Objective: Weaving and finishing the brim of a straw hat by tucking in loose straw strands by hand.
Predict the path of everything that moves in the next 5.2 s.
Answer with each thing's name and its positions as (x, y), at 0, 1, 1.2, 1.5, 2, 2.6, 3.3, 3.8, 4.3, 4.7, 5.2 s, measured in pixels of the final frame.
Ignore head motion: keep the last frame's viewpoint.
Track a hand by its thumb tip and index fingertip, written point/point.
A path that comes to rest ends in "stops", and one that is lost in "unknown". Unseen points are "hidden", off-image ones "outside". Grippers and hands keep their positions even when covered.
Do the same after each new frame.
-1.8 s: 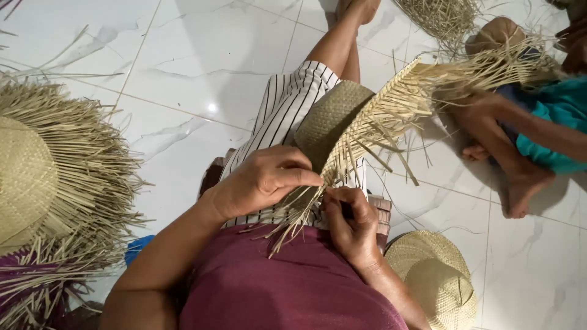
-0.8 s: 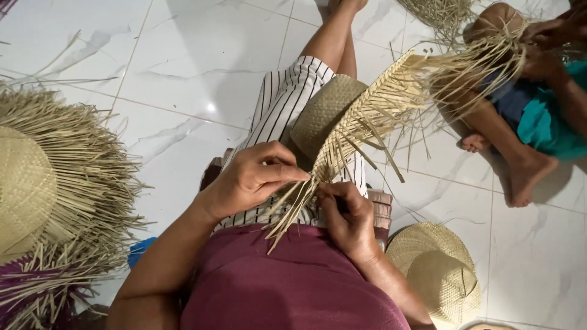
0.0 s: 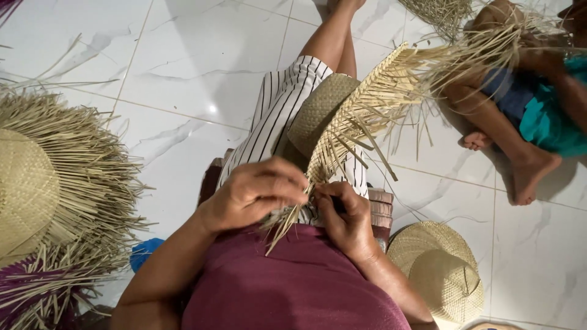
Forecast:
unfinished straw hat with loose strands: (350, 117) (348, 117) (347, 116) (350, 115) (345, 112) (338, 104) (325, 97) (326, 98) (334, 105) (330, 104) (327, 80)
left hand: (298, 200)/(306, 201) (301, 179)/(300, 173) (301, 181)/(300, 175) (301, 182)/(300, 176) (305, 185)/(300, 169) (307, 180)/(296, 197) (280, 157)/(277, 169) (280, 162)/(278, 163) (281, 162)/(288, 160) (278, 159)/(283, 158) (291, 136)/(299, 157)
right hand: (321, 198)/(317, 193) (318, 201)/(316, 195) (319, 202)/(316, 196) (321, 200)/(317, 193) (317, 198)/(316, 190) (317, 191)/(304, 174) (321, 198)/(294, 175) (325, 209)/(308, 185) (321, 201)/(297, 177) (321, 201)/(296, 176) (365, 218)/(368, 210)

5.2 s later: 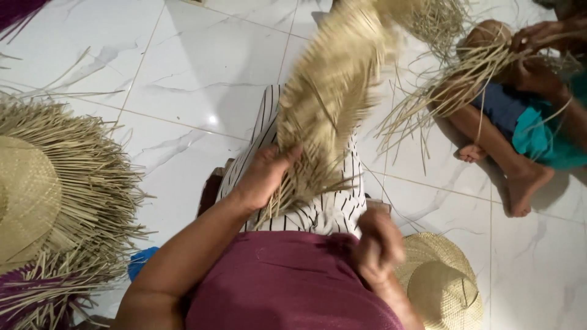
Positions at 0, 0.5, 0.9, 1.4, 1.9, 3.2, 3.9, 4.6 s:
unfinished straw hat with loose strands: (330, 96) (335, 132) (333, 129) (335, 127) stops
left hand: (296, 148)/(303, 167) (284, 135)/(281, 145) (266, 150)/(269, 140) (279, 159)/(276, 139) (281, 154)/(278, 141) (287, 157)/(284, 143) (274, 138)/(280, 138) (281, 143)/(283, 153)
right hand: (366, 228)/(369, 219) (328, 195)/(334, 168) (330, 192)/(333, 172) (335, 189)/(338, 175) stops

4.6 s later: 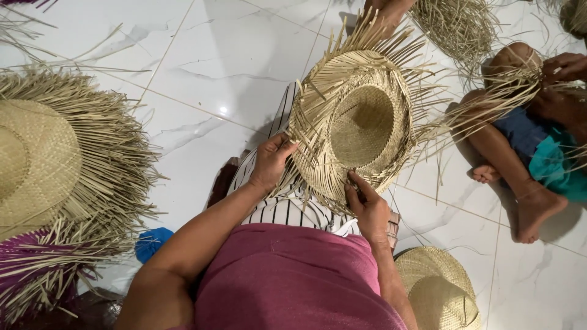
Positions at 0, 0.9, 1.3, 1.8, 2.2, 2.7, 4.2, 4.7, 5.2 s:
left hand: (298, 139)/(299, 149) (303, 137)/(302, 134) (301, 139)/(303, 132) (298, 123)/(302, 135) (298, 133)/(296, 138) (303, 120)/(304, 124) (302, 98)/(299, 121) (305, 152)/(295, 144) (293, 125)/(288, 148)

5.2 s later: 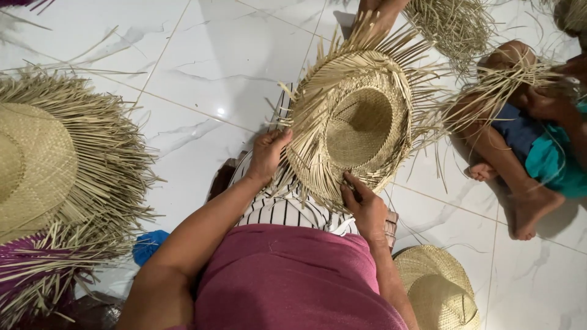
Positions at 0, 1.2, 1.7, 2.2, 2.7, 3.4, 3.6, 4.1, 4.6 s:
unfinished straw hat with loose strands: (351, 126) (356, 129) (360, 130) (353, 124) (346, 127) (340, 132) (343, 134) (334, 134) (344, 138)
left hand: (291, 125)/(286, 147) (312, 108)/(306, 113) (320, 103)/(314, 104) (297, 124)/(300, 139) (288, 126)/(286, 134) (295, 128)/(275, 135) (299, 142)/(293, 131) (270, 134)/(274, 137) (283, 173)/(297, 143)
right hand: (340, 189)/(346, 177) (341, 190)/(346, 178) (342, 193)/(346, 180) (372, 166)/(376, 149) (348, 160)/(349, 168) (342, 164)/(345, 174) (342, 165)/(344, 175) (339, 167)/(343, 173) (344, 171)/(342, 174)

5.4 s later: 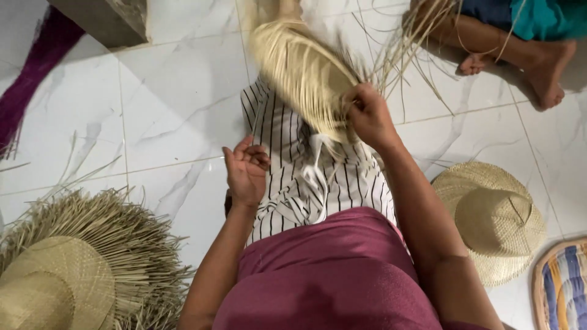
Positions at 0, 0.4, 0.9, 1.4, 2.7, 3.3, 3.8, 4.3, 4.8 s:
unfinished straw hat with loose strands: (310, 81) (326, 97) (333, 95) (345, 88) (308, 109) stops
left hand: (221, 147)/(250, 138) (209, 154)/(219, 123) (289, 123)/(271, 97) (292, 155)/(298, 134) (287, 146)/(285, 138) (292, 150)/(292, 142) (289, 147)/(287, 140) (294, 150)/(290, 141) (298, 154)/(294, 146)
right hand: (344, 109)/(338, 101) (316, 127)/(317, 124) (327, 125)/(329, 124) (340, 131)/(344, 123) (317, 166)/(299, 154) (321, 173)/(307, 162) (322, 171)/(302, 156) (321, 171)/(302, 157) (323, 170)/(310, 160)

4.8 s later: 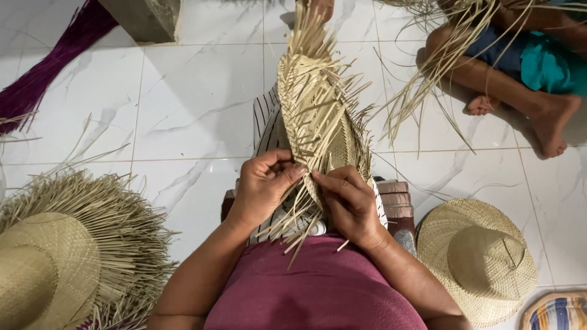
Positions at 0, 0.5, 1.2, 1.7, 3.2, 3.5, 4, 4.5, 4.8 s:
left hand: (304, 169)/(301, 160) (291, 174)/(303, 160) (295, 172)/(308, 160) (296, 172)/(304, 160) (288, 169)/(294, 162) (288, 176)/(294, 175) (251, 207)/(251, 202) (283, 173)/(292, 171) (290, 171)/(295, 166)
right hand: (326, 188)/(316, 176) (323, 191)/(317, 183) (329, 188)/(315, 183) (325, 185)/(317, 182) (309, 181)/(310, 176) stops

